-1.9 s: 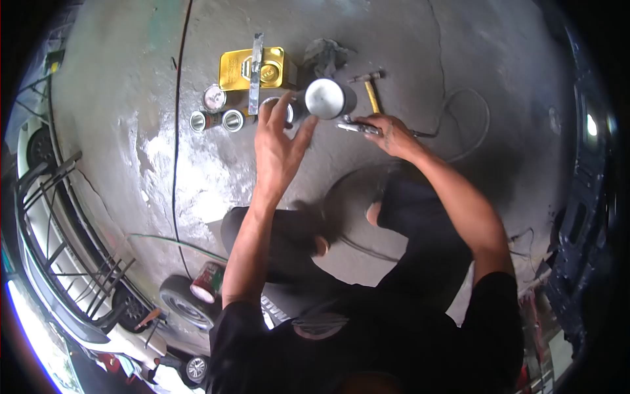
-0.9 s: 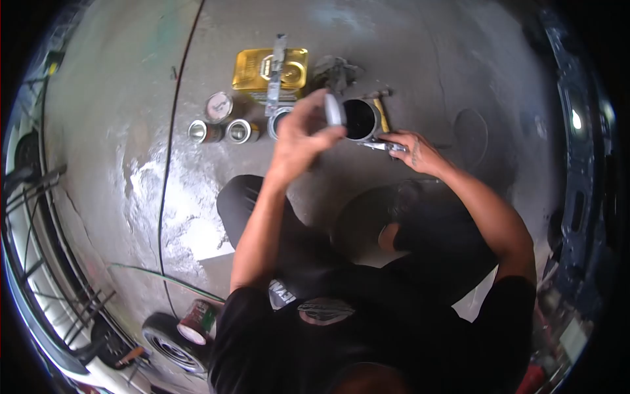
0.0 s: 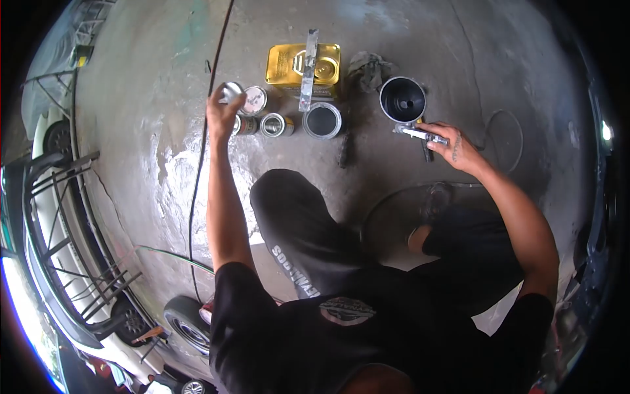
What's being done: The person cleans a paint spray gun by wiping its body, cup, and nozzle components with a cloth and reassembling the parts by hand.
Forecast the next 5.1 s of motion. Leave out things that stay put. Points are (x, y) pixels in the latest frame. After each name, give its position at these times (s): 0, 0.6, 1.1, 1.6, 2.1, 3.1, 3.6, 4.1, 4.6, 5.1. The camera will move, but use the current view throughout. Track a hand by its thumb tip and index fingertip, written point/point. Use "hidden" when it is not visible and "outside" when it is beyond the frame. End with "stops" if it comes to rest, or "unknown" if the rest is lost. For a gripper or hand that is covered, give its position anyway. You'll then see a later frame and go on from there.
silver paint spray gun with cup: (408, 126) (409, 125) (400, 107) (382, 95) (391, 85) (393, 89) (383, 96) (407, 111) (405, 138) (391, 141)
round silver spray cup lid: (230, 93) (240, 96) (250, 101) hidden hidden hidden hidden hidden (238, 92) (376, 109)
gold rectangular thinner can: (303, 67) (303, 67) (303, 67) (312, 68) (316, 69) (334, 65) (306, 67) stops
flat metal stirring stick: (309, 70) (309, 70) (282, 57) (285, 37) (285, 37) (321, 27) (285, 39) (281, 66) stops
left hand: (241, 96)/(222, 86) (304, 86)/(293, 59) (291, 98)/(292, 74) (298, 98)/(318, 50) (300, 82)/(325, 52) (319, 71)/(352, 54) (301, 81)/(320, 51) (252, 95)/(240, 77) (251, 96)/(230, 84) (378, 131)/(372, 87)
right hand: (430, 144)/(419, 125) (430, 144)/(421, 127) (417, 128)/(411, 110) (396, 113)/(393, 98) (406, 101)/(402, 89) (410, 108)/(407, 95) (397, 116)/(392, 99) (418, 132)/(413, 113) (418, 160)/(413, 139) (405, 157)/(400, 139)

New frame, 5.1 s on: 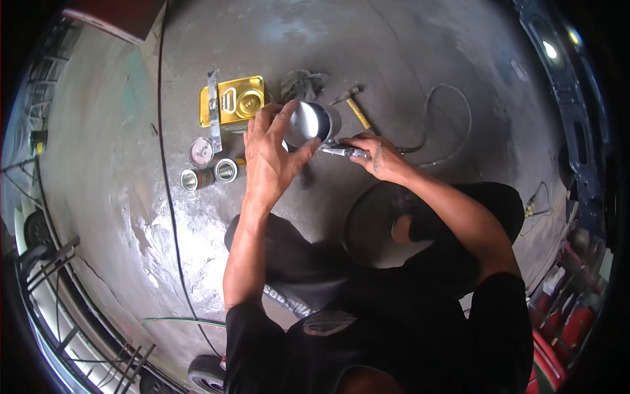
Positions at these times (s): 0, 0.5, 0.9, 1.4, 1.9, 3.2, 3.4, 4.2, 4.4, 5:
silver paint spray gun with cup: (334, 147) (342, 143) (385, 125) (398, 122) (368, 133) (365, 151) (355, 160) (347, 155) (349, 151) (336, 146)
round silver spray cup lid: (301, 123) (322, 114) (381, 84) (399, 79) (348, 99) hidden hidden hidden hidden hidden
grey cloth rag: (302, 85) (302, 85) (304, 87) (299, 68) (280, 73) (366, 96) (362, 105) (338, 106) (336, 100) (327, 108)
left hand: (312, 143)/(293, 104) (335, 137)/(318, 100) (314, 93)/(300, 78) (305, 72)/(302, 69) (256, 78)/(273, 63) (363, 131)/(348, 89) (356, 138)/(346, 102) (350, 127)/(345, 99) (346, 128)/(343, 101) (341, 127)/(341, 93)
right hand: (352, 157)/(343, 142) (361, 157)/(351, 141) (403, 143)/(398, 127) (413, 139)/(410, 127) (383, 150)/(374, 135) (370, 162)/(365, 147) (362, 174)/(361, 163) (352, 171)/(354, 159) (354, 162)/(353, 148) (345, 154)/(345, 140)

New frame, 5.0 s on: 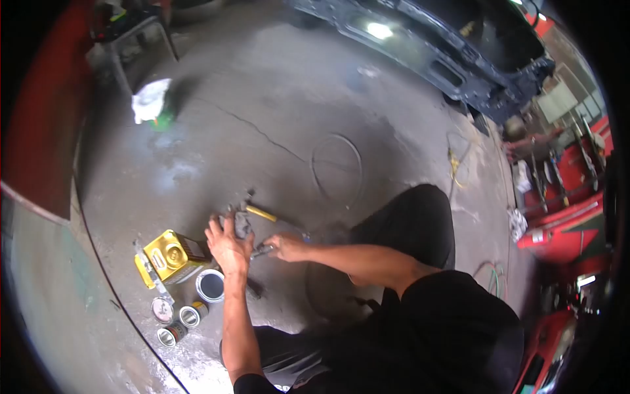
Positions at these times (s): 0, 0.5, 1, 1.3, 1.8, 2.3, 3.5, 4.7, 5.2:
silver paint spray gun with cup: (259, 250) (260, 250) (259, 250) (262, 250) (257, 246) (261, 254) (240, 231) (250, 242) (249, 238)
round silver spray cup lid: hidden hidden hidden hidden hidden hidden (220, 200) (219, 210) (228, 215)
grey cloth rag: (237, 223) (237, 226) (235, 228) (238, 224) (234, 222) (235, 230) (220, 236) (230, 243) (233, 242)
left hand: (248, 235)/(231, 211) (245, 242)/(229, 213) (242, 239)/(228, 214) (241, 236)/(228, 213) (240, 237)/(220, 210) (231, 240)/(229, 214) (222, 225)/(218, 220) (233, 234)/(232, 229) (232, 230)/(226, 227)
right hand: (269, 251)/(262, 240) (275, 254)/(266, 245) (273, 253)/(266, 245) (273, 255)/(266, 246) (269, 251)/(262, 242) (274, 257)/(267, 248) (268, 243)/(254, 233) (243, 227)/(245, 219) (268, 251)/(253, 231)

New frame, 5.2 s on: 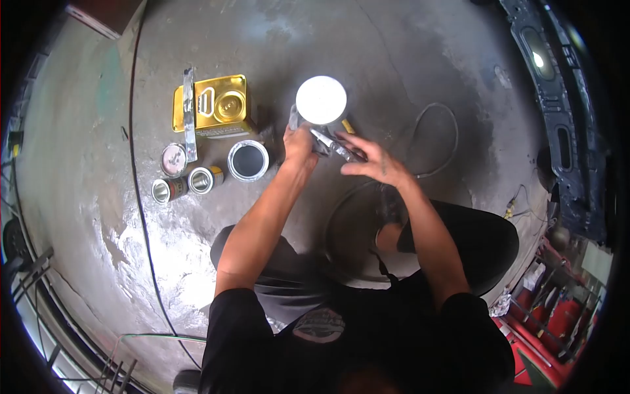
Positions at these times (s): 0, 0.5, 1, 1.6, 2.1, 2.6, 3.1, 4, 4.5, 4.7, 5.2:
silver paint spray gun with cup: (327, 138) (338, 133) (333, 163) (336, 166) (333, 158) (343, 141) (364, 142) stops
round silver spray cup lid: (321, 99) (334, 96) hidden hidden hidden (340, 96) (372, 78) (386, 92) stops
grey cloth rag: (303, 130) (301, 81) (325, 109) (325, 126) (324, 101) (318, 97) (334, 114) (341, 159) (339, 158) stops
left hand: (312, 117)/(304, 109) (329, 107)/(299, 79) (337, 135)/(330, 98) (340, 141)/(336, 109) (340, 130)/(334, 100) (309, 94)/(318, 92) (329, 109)/(337, 107) (344, 131)/(331, 137) stops
right hand: (343, 166)/(338, 133) (345, 154)/(346, 137) (336, 176)/(337, 161) (343, 182)/(340, 164) (341, 171)/(336, 156) (353, 168)/(350, 152) (373, 169)/(369, 158) (366, 164)/(377, 173) (363, 164)/(373, 173) stops

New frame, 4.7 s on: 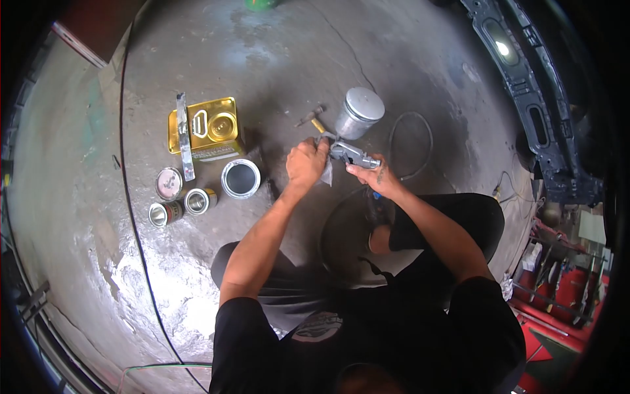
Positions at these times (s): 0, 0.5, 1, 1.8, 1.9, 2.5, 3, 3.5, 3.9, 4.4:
silver paint spray gun with cup: (349, 148) (346, 149) (346, 151) (373, 122) (370, 124) (341, 122) (366, 116) (384, 96) (381, 88) (419, 68)
round silver spray cup lid: (365, 103) (363, 105) (359, 106) (386, 71) (378, 72) (342, 68) (355, 70) (376, 46) (403, 39) (382, 29)
grey cloth rag: (325, 166) (324, 165) (323, 166) (304, 156) stops
left hand: (326, 140)/(315, 148) (324, 141)/(314, 149) (323, 143)/(313, 150) (314, 121)/(301, 110) (319, 104)/(309, 90) (363, 137)/(361, 126) (383, 129)/(385, 123) (417, 97)/(414, 70) (407, 63)/(406, 26) (394, 39)/(375, 15)
right hand: (348, 168)/(357, 176) (346, 168)/(354, 175) (344, 169)/(353, 175) (373, 145)/(376, 142) (372, 145)/(376, 137) (353, 148)/(351, 147) (368, 146)/(361, 136) (393, 121)/(382, 105) (392, 111)/(381, 102) (420, 86)/(412, 77)

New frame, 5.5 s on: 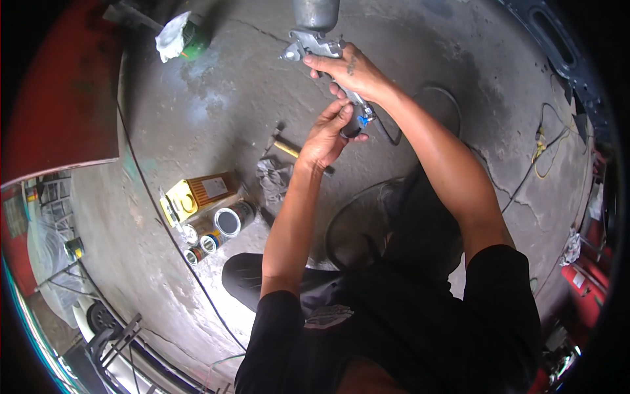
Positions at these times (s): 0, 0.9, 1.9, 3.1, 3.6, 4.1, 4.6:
silver paint spray gun with cup: (317, 44) (317, 49) (305, 57) stops
round silver spray cup lid: (350, 123) (296, 98) (278, 73) stops
left hand: (347, 107)/(354, 102) (289, 89)/(287, 78) (290, 81)/(277, 62) (290, 74)/(278, 56) (290, 74)/(277, 55) (289, 70)/(278, 56) (285, 73)/(274, 59)
right hand: (305, 59)/(317, 70) (308, 68)/(321, 76) (306, 80)/(324, 75) (311, 77)/(327, 72) stops

